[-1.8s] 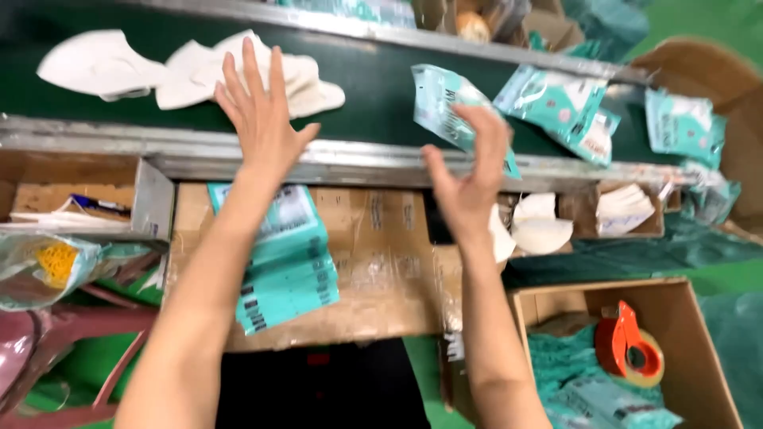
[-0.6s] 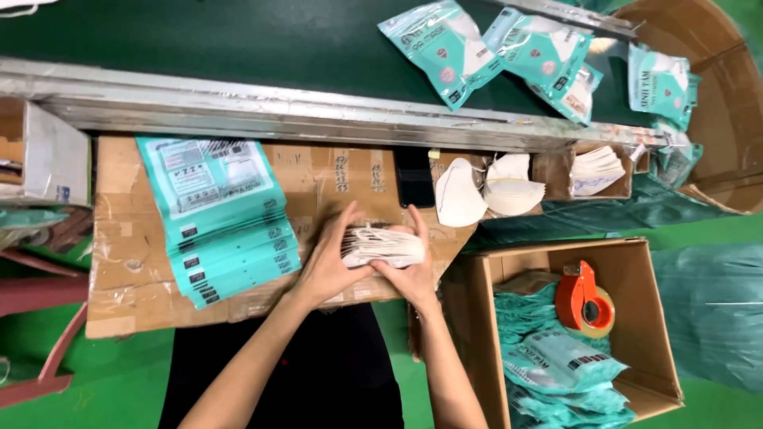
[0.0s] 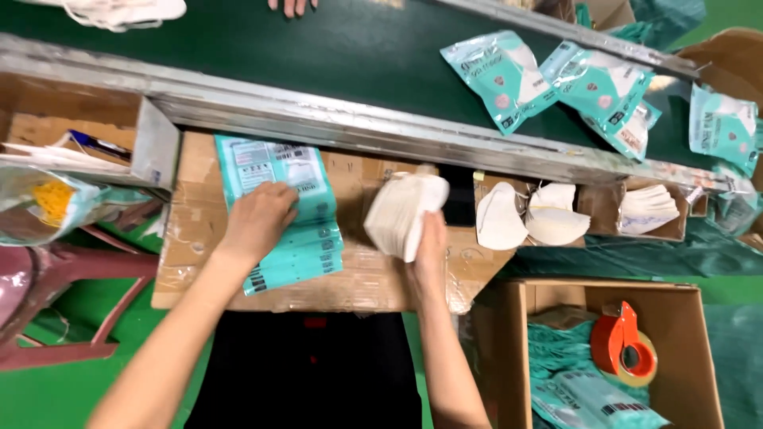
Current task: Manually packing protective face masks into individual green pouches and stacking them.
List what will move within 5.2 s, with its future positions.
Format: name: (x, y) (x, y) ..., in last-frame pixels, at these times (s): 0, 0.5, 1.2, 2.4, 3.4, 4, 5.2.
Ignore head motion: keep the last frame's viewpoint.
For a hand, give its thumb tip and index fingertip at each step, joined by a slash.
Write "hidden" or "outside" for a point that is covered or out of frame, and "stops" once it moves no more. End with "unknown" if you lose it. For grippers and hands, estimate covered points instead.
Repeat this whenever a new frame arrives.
stack of white masks: (403, 214) (328, 237) (357, 240) (388, 319) hidden hidden hidden
green mask pouch: (274, 179) (288, 181) (299, 186) (342, 305) (503, 97) stops
stack of empty green pouches: (284, 220) (284, 220) (284, 220) (284, 220) (284, 220) (284, 220) (266, 212)
left hand: (296, 208)/(293, 200) (297, 214)/(301, 208) (341, 245)/(324, 219) (335, 263)/(339, 250) (318, 84)/(273, 1) (312, 67)/outside (229, 218)/(206, 195)
right hand: (432, 213)/(422, 200) (341, 219)/(339, 215) (373, 238)/(388, 218) (453, 263)/(451, 266) (419, 167)/(432, 144) (361, 236)/(361, 225) (307, 190)/(320, 165)

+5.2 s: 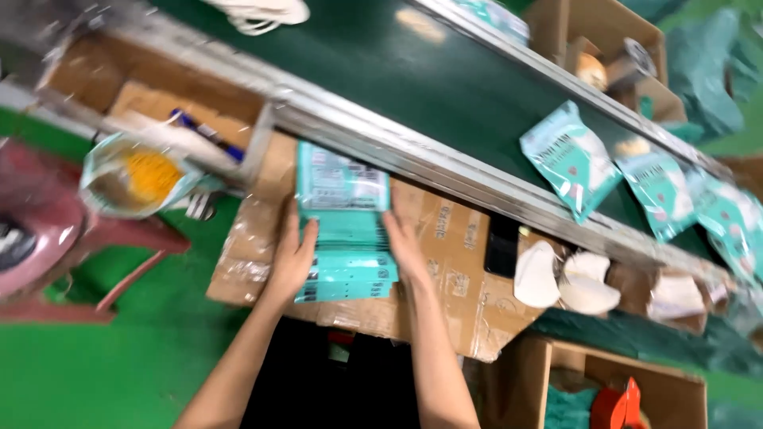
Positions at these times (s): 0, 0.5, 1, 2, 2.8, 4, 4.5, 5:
stack of white masks: hidden hidden hidden (260, 25) (260, 25) (260, 25) (351, 60) (553, 308)
left hand: (312, 223)/(293, 197) (294, 250)/(293, 236) (465, 365)/(477, 323) (416, 340)/(399, 310) (509, 378)/(527, 323) (503, 389)/(523, 338) (382, 95)/(381, 47) (501, 312)/(527, 261)
right hand: (384, 212)/(395, 191) (429, 230)/(414, 214) (444, 243)/(425, 224) unknown

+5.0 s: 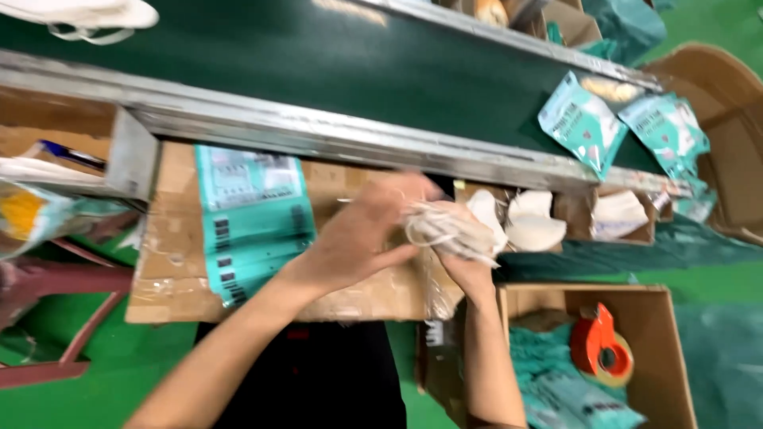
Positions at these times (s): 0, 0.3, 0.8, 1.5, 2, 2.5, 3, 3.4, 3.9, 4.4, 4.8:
stack of white masks: (451, 232) (407, 247) (402, 251) (408, 259) (414, 259) (400, 249) (402, 235) (345, 218) (313, 262) (330, 247) (330, 217)
green mask pouch: hidden hidden hidden hidden hidden hidden hidden (250, 180) (299, 200) (295, 197) (330, 210)
left hand: (415, 252)/(424, 192) (389, 285)/(374, 211) (398, 285)/(371, 211) (386, 270)/(385, 246) (389, 273)/(382, 220) (391, 275)/(375, 217) (323, 242)/(331, 224) (263, 204)/(264, 205) (290, 234)/(292, 229) (318, 247)/(306, 231) (363, 293)/(358, 274)
right hand: (423, 235)/(432, 209) (395, 264)/(422, 216) (392, 281)/(444, 217) (545, 238)/(538, 225) (406, 281)/(457, 218) (388, 271)/(430, 219) (429, 246)/(430, 239) (378, 209)/(375, 195) (328, 240)/(336, 233) (352, 234)/(360, 220) (368, 246)/(361, 236)

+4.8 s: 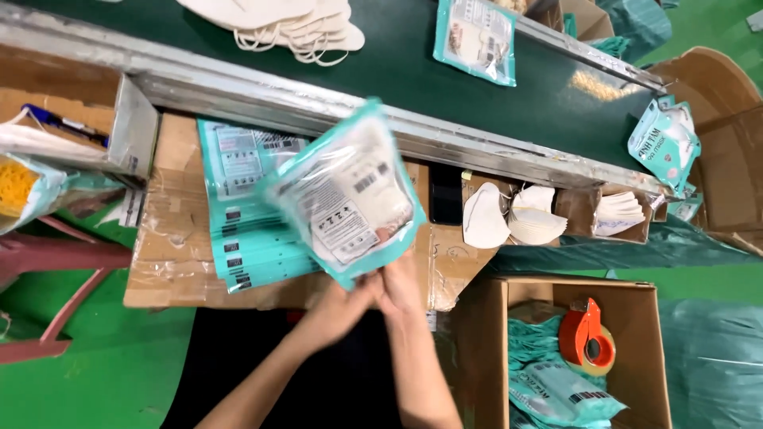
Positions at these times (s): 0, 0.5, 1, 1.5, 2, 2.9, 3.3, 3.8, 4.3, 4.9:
stack of white masks: (352, 203) (372, 250) (361, 275) hidden hidden hidden hidden hidden hidden hidden
green mask pouch: (343, 197) (367, 243) (357, 267) (400, 211) (634, 151) stops
stack of white masks: (280, 19) (280, 19) (280, 19) (280, 19) (317, 30) (411, 259) (414, 246) (389, 210) (325, 237) (340, 261)
green mask pouch: hidden hidden hidden hidden hidden hidden hidden (250, 161) (288, 182) (310, 186)
left hand: (375, 283)/(371, 263) (350, 240)/(347, 225) (348, 242)/(347, 235) (371, 198)/(360, 158) (343, 66)/(351, 53) (399, 281)/(386, 211) (392, 265)/(378, 203) (270, 197)/(272, 196) (291, 214)/(295, 202) (320, 230)/(309, 208)
right hand: (383, 236)/(376, 226) (423, 235)/(437, 217) (402, 240)/(402, 244) (442, 208)/(449, 205) (443, 187)/(458, 161) (392, 271)/(440, 222) (421, 260)/(423, 238) (412, 213)/(409, 195) (341, 218)/(336, 207) (360, 229)/(374, 210)

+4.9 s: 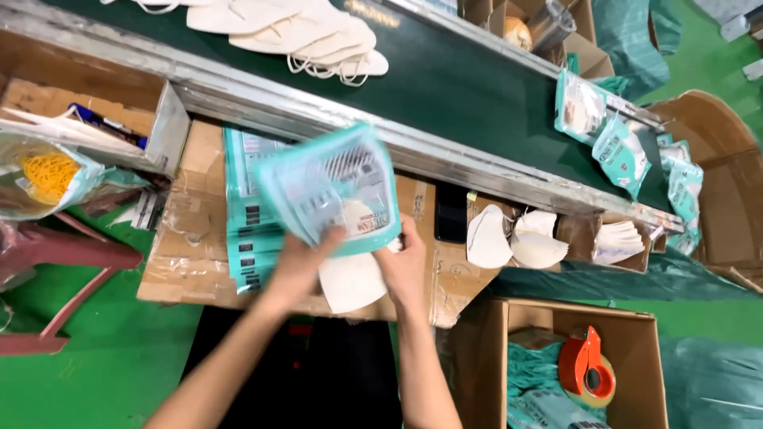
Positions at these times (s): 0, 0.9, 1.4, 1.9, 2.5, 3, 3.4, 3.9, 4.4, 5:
stack of white masks: (354, 262) (384, 231) hidden hidden hidden hidden hidden hidden hidden hidden
green mask pouch: (330, 191) (354, 201) (356, 260) (366, 267) (356, 289) (352, 303) (382, 302) (612, 163) stops
stack of white masks: hidden hidden hidden hidden hidden hidden outside outside (240, 7) (471, 272)
left hand: (338, 232)/(329, 211) (362, 252)/(354, 228) (385, 313)/(398, 292) (320, 251)/(323, 238) (314, 268)/(313, 257) (317, 284)/(322, 277) (386, 295)/(391, 282) (342, 230)/(324, 174) (290, 75)/outside (445, 273)/(469, 231)
right hand: (375, 233)/(388, 216) (387, 266)/(386, 251) (402, 286)/(412, 264) (454, 288)/(465, 272) (437, 285)/(438, 285) (398, 301)/(401, 300) (400, 298)/(406, 295) (475, 220)/(495, 203) (384, 281)/(384, 269) (448, 266)/(461, 243)

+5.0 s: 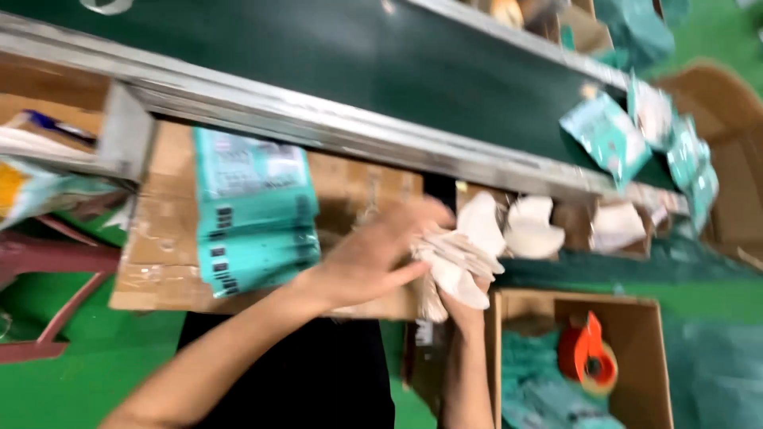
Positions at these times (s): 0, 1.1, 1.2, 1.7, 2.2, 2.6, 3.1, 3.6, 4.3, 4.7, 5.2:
stack of white masks: (455, 265) (408, 245) (421, 244) (310, 220) (353, 231) (368, 230) (360, 198) hidden hidden hidden hidden
green mask pouch: hidden hidden hidden (256, 178) (314, 175) (334, 189) (353, 194) (383, 285) (370, 289) (520, 157) (509, 99)
stack of white masks: hidden hidden hidden hidden hidden hidden hidden outside outside outside (344, 90)
left hand: (422, 269)/(443, 224) (360, 252)/(360, 216) (315, 225)/(324, 211) (275, 202)/(278, 197) (322, 252)/(323, 240) (342, 241)/(338, 228) (379, 310)/(386, 294) (322, 298)/(312, 285) (299, 301)/(299, 283) (295, 114)/(235, 36) (362, 119)/(375, 103)
right hand: (432, 260)/(445, 235) (430, 251)/(431, 236) (443, 245)/(437, 235) (330, 206)/(333, 188) (360, 230)/(368, 218) (379, 232)/(392, 219) (392, 248)/(389, 236) (442, 271)/(451, 247) (416, 262)/(415, 253) (542, 180)/(547, 182) (428, 199)/(444, 170)

